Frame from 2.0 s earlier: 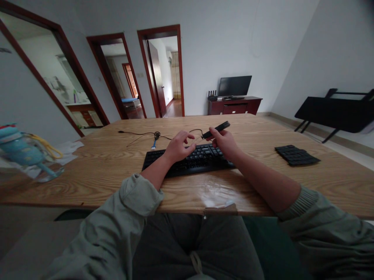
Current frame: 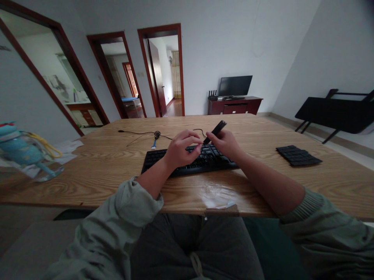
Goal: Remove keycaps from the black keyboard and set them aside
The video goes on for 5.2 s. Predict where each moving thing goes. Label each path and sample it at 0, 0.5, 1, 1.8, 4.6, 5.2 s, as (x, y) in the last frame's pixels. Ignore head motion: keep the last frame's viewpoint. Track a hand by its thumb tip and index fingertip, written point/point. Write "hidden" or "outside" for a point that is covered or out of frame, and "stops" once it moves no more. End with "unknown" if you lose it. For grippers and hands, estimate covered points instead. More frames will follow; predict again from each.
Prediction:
black handheld prying tool: (216, 131) (216, 136) (218, 138) (220, 139) (218, 142) (208, 134)
right hand: (206, 133)/(210, 142) (207, 144)/(208, 145) (211, 145)/(209, 143) (211, 141)/(212, 145) (210, 151)/(209, 150) (198, 140)/(202, 143)

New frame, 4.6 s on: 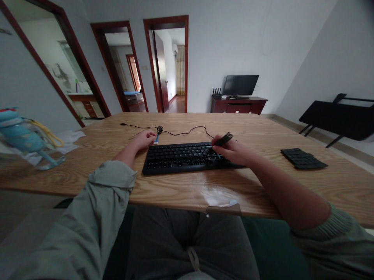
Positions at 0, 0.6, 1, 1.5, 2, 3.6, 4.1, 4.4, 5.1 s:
black handheld prying tool: (223, 140) (214, 131) (216, 132) (212, 131) (203, 134) hidden (272, 148) (308, 171) (312, 173)
left hand: (156, 140)/(157, 138) (158, 140)/(159, 139) (160, 140)/(160, 138) (159, 140)/(161, 139) (160, 140)/(161, 139) (210, 157)/(220, 137) (138, 138)/(137, 132) (140, 139)/(138, 132) (138, 142)/(134, 132)
right hand: (214, 148)/(213, 148) (202, 136)/(206, 140) (203, 134)/(208, 140) (201, 134)/(205, 140) (194, 135)/(200, 145) unknown

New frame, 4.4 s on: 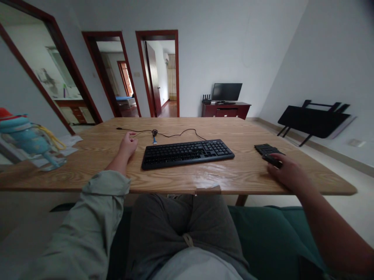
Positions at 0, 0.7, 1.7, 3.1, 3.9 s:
black handheld prying tool: (272, 160) (276, 162) (281, 162) (282, 161) (219, 130)
left hand: (138, 141)/(136, 135) (137, 144)/(132, 135) (137, 144)/(134, 136) (138, 144)/(135, 136) (151, 140)/(151, 135)
right hand: (270, 168)/(270, 158) (273, 166)/(276, 160) (276, 165)/(277, 160) (277, 165)/(279, 159) (206, 133)/(206, 140)

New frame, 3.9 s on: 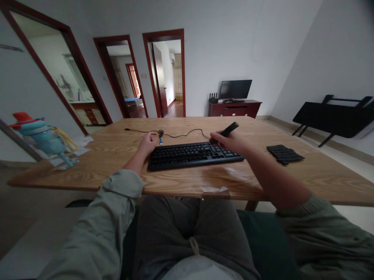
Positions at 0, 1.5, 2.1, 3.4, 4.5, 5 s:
black handheld prying tool: (227, 131) (216, 143) (216, 143) (217, 141) (217, 141) (215, 138)
left hand: (157, 140)/(157, 136) (155, 140)/(155, 136) (156, 140)/(155, 136) (156, 140)/(155, 136) (156, 140)/(156, 136) (177, 142)/(179, 139)
right hand: (213, 134)/(213, 141) (205, 148)/(203, 147) (202, 146)/(201, 145) (202, 145)/(203, 147) stops

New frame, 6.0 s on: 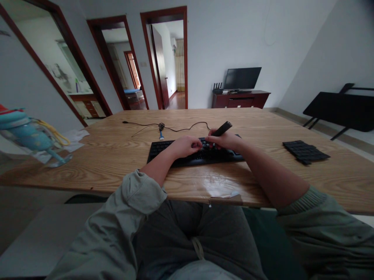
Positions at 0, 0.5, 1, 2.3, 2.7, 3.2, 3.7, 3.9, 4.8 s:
right hand: (205, 139)/(209, 141) (204, 140)/(209, 141) (207, 147)/(211, 146) (206, 144)/(208, 140) (209, 146)/(205, 141) (212, 146)/(206, 141) (207, 138)/(211, 138) (208, 142)/(212, 141) (207, 139)/(210, 139)

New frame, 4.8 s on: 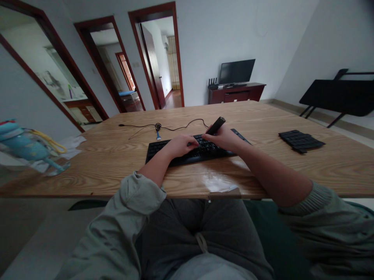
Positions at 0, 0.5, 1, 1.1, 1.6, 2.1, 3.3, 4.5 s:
black handheld prying tool: (215, 127) (215, 128) (217, 134) (218, 134) (208, 124) (200, 123) (223, 123) (343, 135)
left hand: (196, 147)/(199, 147) (197, 147)/(200, 149) (198, 148)/(196, 146) (199, 148)/(195, 145) (191, 143)/(184, 143) (179, 134)/(177, 138) (169, 131)/(166, 136) (156, 134)/(153, 138)
right hand: (203, 136)/(206, 136) (203, 138)/(207, 136) (207, 146)/(206, 142) (206, 144)/(206, 142) (193, 131)/(198, 137) (191, 131)/(196, 135) (211, 130)/(207, 127) (328, 149)/(325, 148)

